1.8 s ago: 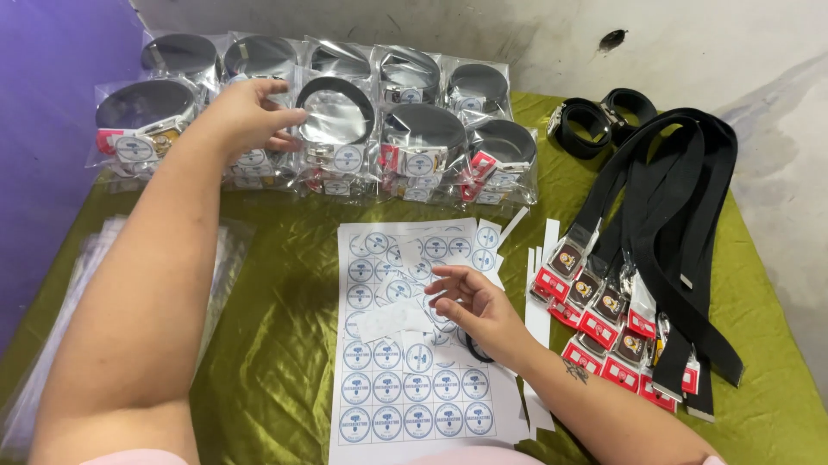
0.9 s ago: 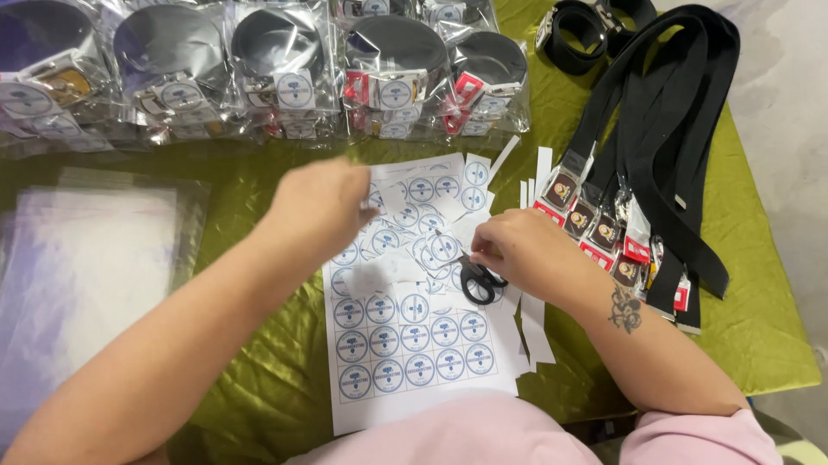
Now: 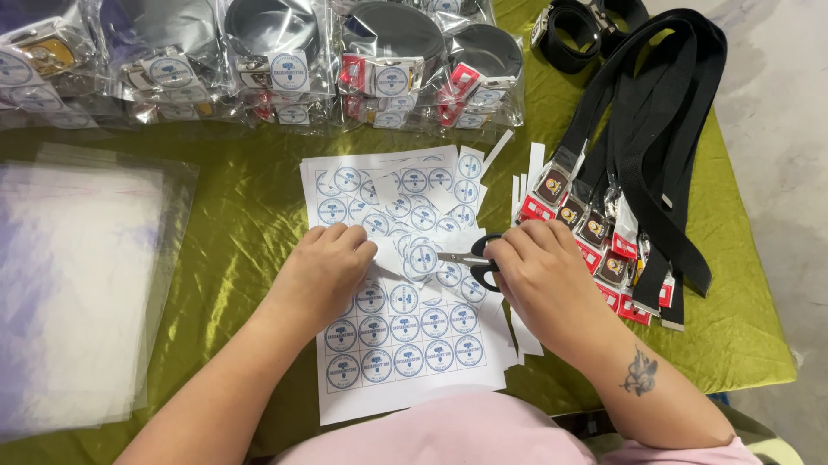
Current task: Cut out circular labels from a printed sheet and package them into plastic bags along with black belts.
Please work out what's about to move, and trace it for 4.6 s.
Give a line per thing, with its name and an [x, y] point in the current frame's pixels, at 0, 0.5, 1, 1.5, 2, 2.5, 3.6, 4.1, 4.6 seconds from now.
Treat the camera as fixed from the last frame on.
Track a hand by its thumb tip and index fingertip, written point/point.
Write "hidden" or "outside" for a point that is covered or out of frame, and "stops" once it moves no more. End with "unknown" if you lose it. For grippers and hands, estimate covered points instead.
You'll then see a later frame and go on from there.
black-handled scissors: [476, 260] [484, 231] [435, 224] [444, 218] [468, 190] [468, 214] [407, 284] stops
strip of round blue labels: [395, 253] [403, 258] [384, 243] [382, 241] [358, 234] [388, 276] [321, 284] stops
left hand: [358, 271]/[361, 256] [352, 246]/[358, 241] [341, 223]/[337, 187] [247, 237]/[314, 176] [382, 244]/[375, 242] [432, 289]/[418, 270] [391, 271]/[383, 295] [394, 274]/[390, 289] [393, 273]/[388, 284]
right hand: [504, 271]/[496, 256] [510, 255]/[504, 230] [423, 255]/[427, 227] [435, 247]/[440, 218] [446, 204]/[448, 195] [438, 252]/[450, 238] [430, 330]/[399, 295] [434, 327]/[403, 299] [426, 323]/[428, 322]

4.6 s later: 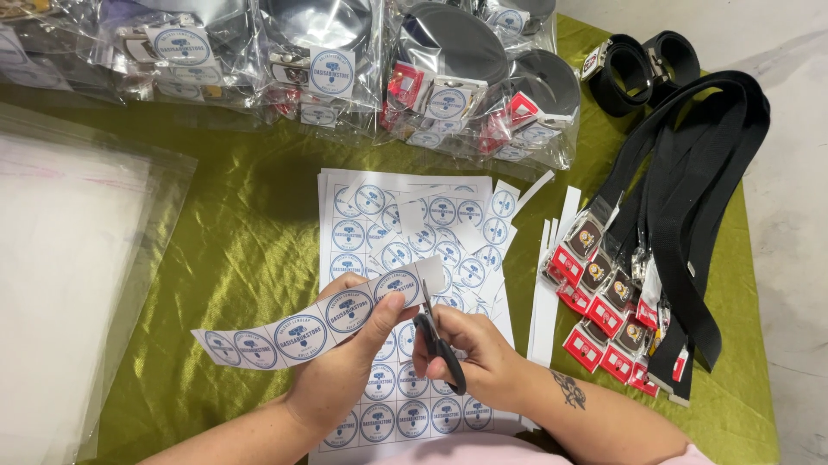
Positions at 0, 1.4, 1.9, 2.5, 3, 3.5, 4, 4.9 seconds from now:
black-handled scissors: [432, 328] [453, 305] [480, 279] [424, 337] [425, 336] [421, 325] [424, 320] [459, 298]
strip of round blue labels: [323, 323] [329, 321] [318, 293] [328, 306] [332, 307] [328, 311] [329, 316] [334, 322]
left hand: [399, 299]/[390, 309] [408, 298]/[394, 313] [367, 273]/[377, 268] [379, 283]/[406, 314] [386, 290]/[392, 307] [385, 291]/[382, 316] [394, 293]/[359, 334] [417, 301]/[440, 296]
right hand: [433, 367]/[428, 356] [430, 337]/[432, 333] [457, 300]/[448, 306] [424, 372]/[400, 349] [424, 369]/[392, 337] [418, 361]/[413, 362] [414, 357]/[416, 357] [439, 327]/[437, 315]

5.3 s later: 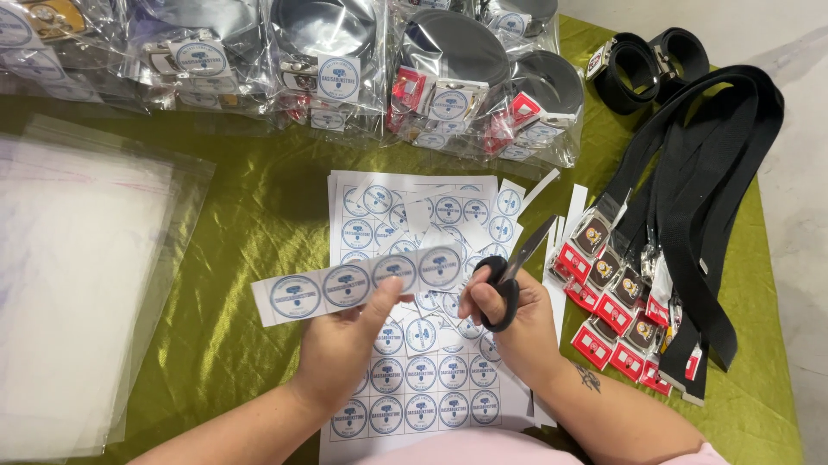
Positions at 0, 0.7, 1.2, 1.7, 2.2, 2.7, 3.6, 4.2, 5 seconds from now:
black-handled scissors: [506, 275] [433, 331] [432, 328] [430, 316] [438, 321] [455, 306] [432, 335] [433, 332] [436, 319]
strip of round blue labels: [361, 282] [364, 290] [365, 291] [362, 294] [367, 303] [364, 302] [393, 281] [392, 281] [388, 289]
left hand: [395, 287]/[410, 297] [394, 288]/[415, 308] [398, 290]/[417, 305] [398, 291]/[415, 303] [410, 300]/[421, 307] [413, 296]/[421, 298] [395, 288]/[395, 299] [396, 290]/[397, 302] [405, 294]/[407, 296]
right hand: [478, 287]/[473, 289] [433, 364]/[394, 324] [429, 361]/[400, 326] [421, 351]/[422, 356] [432, 350]/[426, 356] [438, 336]/[431, 338] [436, 369]/[410, 349] [434, 363]/[412, 353] [432, 351]/[407, 346]

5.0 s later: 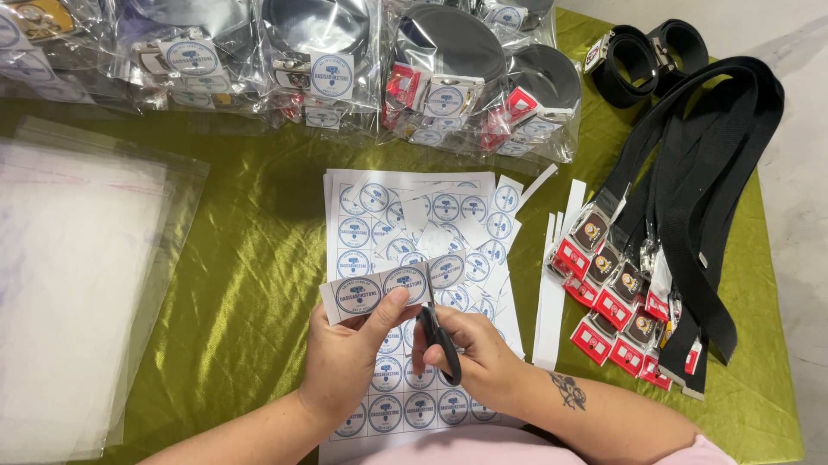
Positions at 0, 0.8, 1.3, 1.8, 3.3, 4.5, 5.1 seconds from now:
black-handled scissors: [433, 318] [488, 277] [426, 333] [429, 329] [462, 292] [429, 333] [426, 326]
strip of round blue labels: [386, 288] [409, 270] [409, 267] [407, 274] [391, 283] stops
left hand: [402, 293]/[404, 295] [393, 282]/[395, 283] [388, 286]/[370, 319] [395, 291]/[380, 323] [405, 290]/[385, 294] [399, 294]/[378, 308] [399, 293]/[388, 303]
right hand: [430, 350]/[405, 345] [458, 292]/[455, 296] [429, 370]/[403, 345] [428, 363]/[405, 349] [437, 319]/[436, 315] [436, 370]/[412, 352] [420, 362]/[424, 360]

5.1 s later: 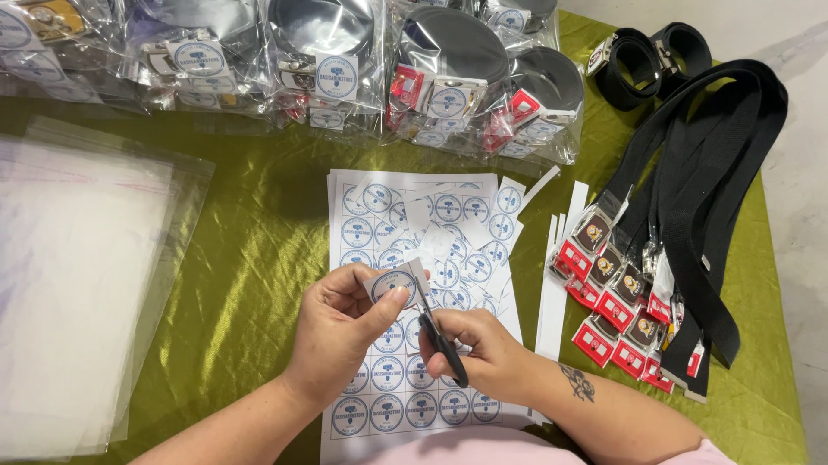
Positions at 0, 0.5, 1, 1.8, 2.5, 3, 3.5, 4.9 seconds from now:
black-handled scissors: [431, 327] [439, 324] [473, 287] [505, 238] [542, 232] [649, 266] [494, 287] [453, 331]
strip of round blue labels: [396, 287] [409, 298] [413, 303] hidden hidden hidden hidden hidden
strip of round blue labels: [420, 204] [420, 204] [420, 204] [419, 190] [440, 233] [569, 266] [399, 315] [365, 287]
left hand: [405, 294]/[394, 304] [421, 307]/[423, 297] [426, 310]/[401, 307] [378, 199]/[351, 152] [424, 166]/[439, 160] [561, 343]/[534, 337] [475, 304]/[483, 283] [428, 288]/[438, 307]
right hand: [425, 363]/[428, 361] [437, 358]/[430, 357] [462, 311]/[451, 317] [481, 249]/[469, 257] [496, 240]/[497, 233] [585, 263]/[582, 264] [457, 307]/[460, 310] [457, 364]/[416, 327]

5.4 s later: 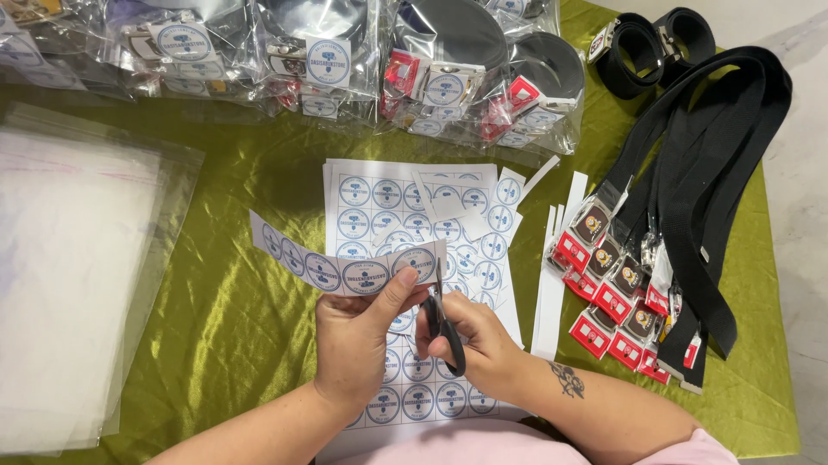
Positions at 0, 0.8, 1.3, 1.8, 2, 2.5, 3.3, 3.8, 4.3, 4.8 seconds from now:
black-handled scissors: [439, 311] [444, 306] [482, 282] [484, 280] [504, 266] [443, 317] [441, 319] [438, 308] [443, 304] [486, 280]
strip of round blue labels: [343, 274] [356, 276] [364, 283] [354, 270] [396, 269] [344, 256] [361, 274] [357, 273] [354, 276] [368, 278]
left hand: [411, 274]/[418, 289] [418, 279]/[423, 288] [433, 290]/[433, 283] [428, 286]/[429, 306] [411, 275]/[413, 281] [388, 263]/[389, 259] [410, 273]/[399, 324] [409, 270]/[402, 318] [419, 277]/[411, 321] [430, 288]/[432, 290]
right hand: [437, 344]/[422, 345] [437, 336]/[415, 317] [449, 303]/[450, 293] [447, 300]/[454, 299] [466, 281]/[473, 285] [445, 354]/[407, 325] [437, 348]/[413, 333] [428, 339]/[424, 345] [437, 331]/[423, 331] [449, 296]/[451, 292]

